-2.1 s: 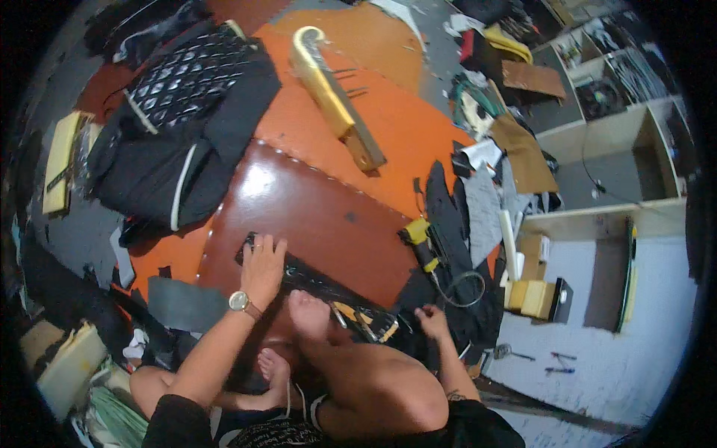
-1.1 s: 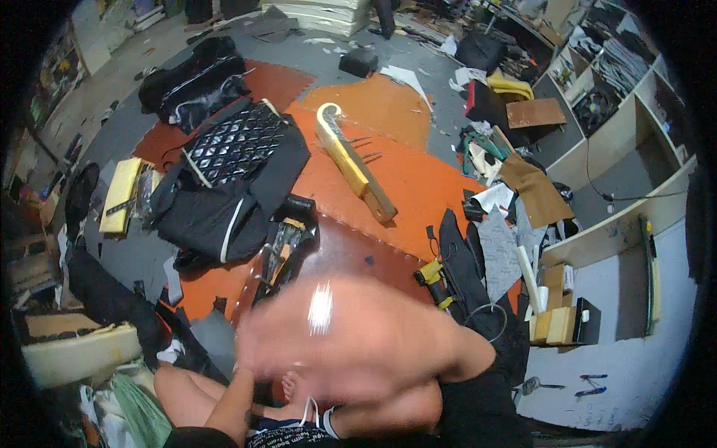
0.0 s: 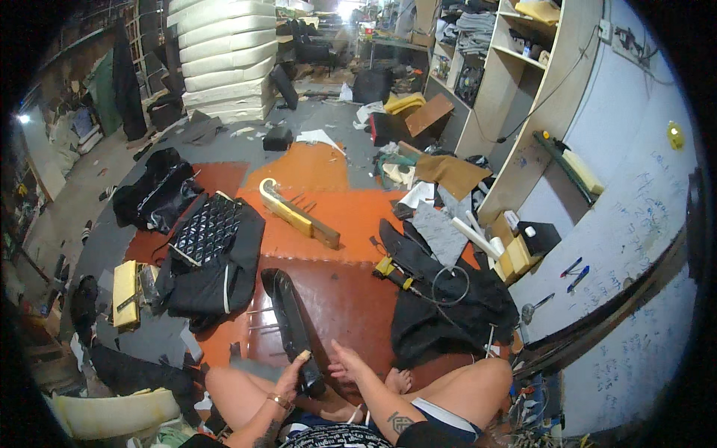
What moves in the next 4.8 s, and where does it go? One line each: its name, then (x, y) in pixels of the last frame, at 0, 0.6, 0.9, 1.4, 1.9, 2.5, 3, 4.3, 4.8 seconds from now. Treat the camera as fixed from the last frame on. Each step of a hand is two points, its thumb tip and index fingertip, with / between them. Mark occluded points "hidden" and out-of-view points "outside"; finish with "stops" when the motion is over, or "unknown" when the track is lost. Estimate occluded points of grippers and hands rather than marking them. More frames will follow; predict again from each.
black leather-covered armrest with metal bolts: (291, 328) (338, 316) (371, 300) (368, 300) (350, 303) (359, 303) (343, 318) (325, 337) (331, 327)
left hand: (305, 354)/(315, 361) (328, 380)/(335, 368) (292, 334)/(285, 309) (303, 217)/(313, 216) (296, 249)/(313, 252) (326, 286)/(343, 277) (312, 298)/(343, 302) (265, 308)/(326, 294) (276, 308)/(321, 293)
right hand: (330, 341)/(332, 350) (347, 329)/(334, 324) (379, 333)/(376, 312) (400, 346)/(378, 329) (390, 342)/(365, 329) (400, 337)/(374, 326) (358, 365)/(384, 324) (374, 367)/(371, 352) (330, 352)/(358, 328)

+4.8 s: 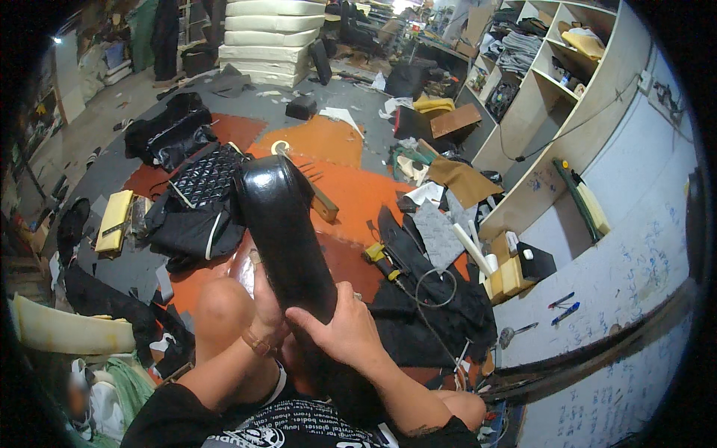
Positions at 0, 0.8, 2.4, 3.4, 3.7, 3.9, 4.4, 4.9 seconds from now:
black leather-covered armrest with metal bolts: (305, 286) (317, 281) (338, 168) (312, 299) (310, 293) (315, 286) (314, 290) (313, 294)
left hand: (254, 251)/(304, 248) (281, 247)/(317, 250) (321, 203)/(321, 164) (297, 315)/(298, 296) (302, 312)/(292, 288) (315, 292)/(309, 280) (313, 300)/(310, 303) (313, 303)/(310, 304)
right hand: (296, 310)/(333, 295) (327, 347)/(342, 304) (417, 294)/(409, 292) (340, 306)/(338, 311) (325, 277)/(327, 290) (327, 281)/(330, 291) (329, 281)/(330, 296) (334, 286)/(333, 302)

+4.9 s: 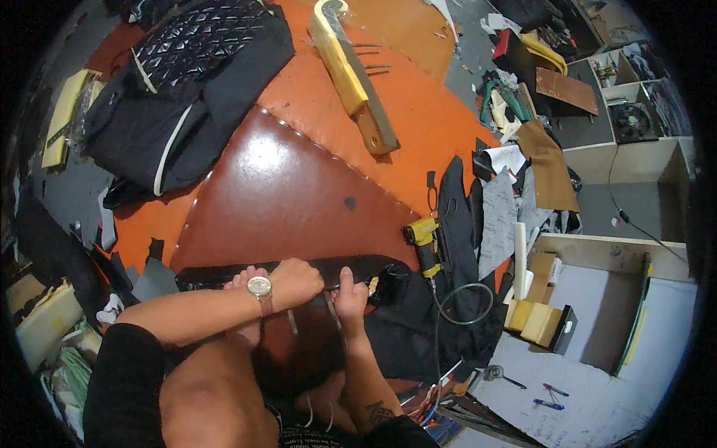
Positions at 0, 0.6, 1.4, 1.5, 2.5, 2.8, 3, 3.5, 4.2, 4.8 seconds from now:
black leather-covered armrest with metal bolts: (314, 272) (311, 271) (302, 276) (304, 277) (299, 280) (289, 273) (281, 249) (285, 247) (288, 251) (282, 248)
yellow pneumatic staple gun: (425, 244) (425, 244) (429, 241) (445, 242) (435, 234) (401, 237) stops
left hand: (310, 289)/(305, 287) (310, 300)/(338, 271) (315, 300)/(339, 277) (317, 299)/(341, 277) (290, 312)/(304, 290) (297, 301)/(295, 295) (296, 274)/(296, 268) (283, 267)/(273, 264) (292, 265)/(276, 278) (297, 256)/(281, 270)
right hand: (347, 268)/(339, 294) (342, 270)/(332, 290) (419, 250)/(438, 232) (433, 255)/(440, 244) (420, 242)/(436, 234) (367, 250)/(379, 245) (360, 291)/(370, 284) (298, 346)/(308, 327) (283, 284)/(304, 281) (286, 282)/(292, 287)

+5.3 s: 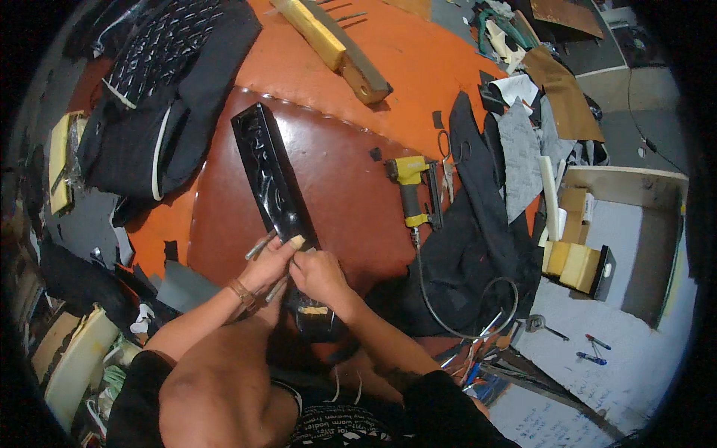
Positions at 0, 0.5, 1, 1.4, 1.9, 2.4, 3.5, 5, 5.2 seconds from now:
black leather-covered armrest with metal bolts: (287, 224) (295, 226) (294, 219) (294, 217) (293, 218) (295, 216) (300, 218) (267, 184) (268, 160)
yellow pneumatic staple gun: (412, 188) (412, 179) (374, 255) (348, 272) (335, 253) (328, 231) (420, 281) stops
left hand: (298, 237)/(303, 238) (302, 242)/(285, 257) (300, 242)/(291, 251) (301, 239)/(293, 248) (302, 242)/(296, 249) (301, 240)/(295, 247) (299, 180)/(300, 174) (244, 194)/(229, 206) (249, 147)/(257, 179)
right hand: (293, 263)/(299, 264) (401, 199)/(431, 176) (388, 265)/(368, 239) (366, 278)/(353, 257) (358, 255)/(349, 236) (349, 235)/(346, 218) (359, 291)/(343, 295) (313, 251)/(314, 249) (280, 231)/(290, 226)

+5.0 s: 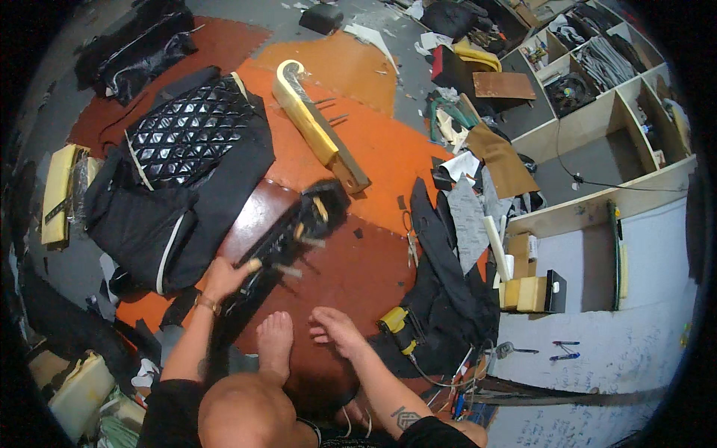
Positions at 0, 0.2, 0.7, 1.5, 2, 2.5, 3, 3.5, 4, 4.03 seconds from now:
black leather-covered armrest with metal bolts: (274, 258) (276, 238) (310, 311) (314, 321) (314, 317) stops
left hand: (257, 264)/(239, 275) (263, 226)/(263, 253) (271, 255)/(266, 258) (301, 260)/(302, 254) (295, 252)/(291, 263) (302, 264)/(282, 282) (315, 264)/(286, 279) (298, 263)/(286, 287) (307, 274)/(292, 289) (305, 276)/(290, 291)
right hand: (316, 310)/(313, 310) (290, 295)/(292, 293) (335, 389)/(331, 372) (330, 376)/(339, 359) (299, 279)/(303, 284) (306, 289)/(305, 289) (309, 295)/(306, 298) (298, 300)/(298, 302) (297, 304)/(298, 308) (297, 304)/(297, 308)

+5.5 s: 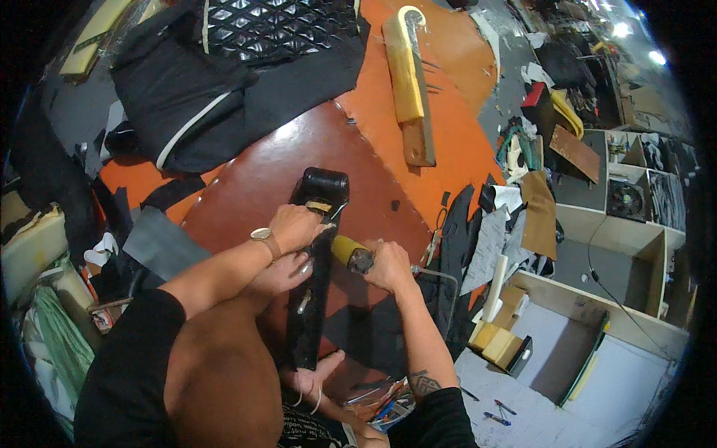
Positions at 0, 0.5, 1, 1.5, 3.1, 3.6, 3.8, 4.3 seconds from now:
yellow pneumatic staple gun: (362, 256) (354, 251) (373, 264) (370, 277) (355, 297) (355, 277) (355, 269) (372, 270)
left hand: (326, 226)/(313, 227) (326, 223)/(312, 224) (332, 230)/(312, 236) (329, 250)/(307, 258) (323, 251)/(308, 251) (320, 247)/(307, 247) (319, 247)/(306, 249) (309, 236)/(298, 230)
right hand: (366, 265)/(361, 246) (364, 259)/(359, 242) (369, 274)/(372, 253) (314, 262)/(329, 269) (358, 308)/(356, 286) (360, 290)/(360, 270) (361, 284)/(362, 261) (365, 278)/(372, 259)

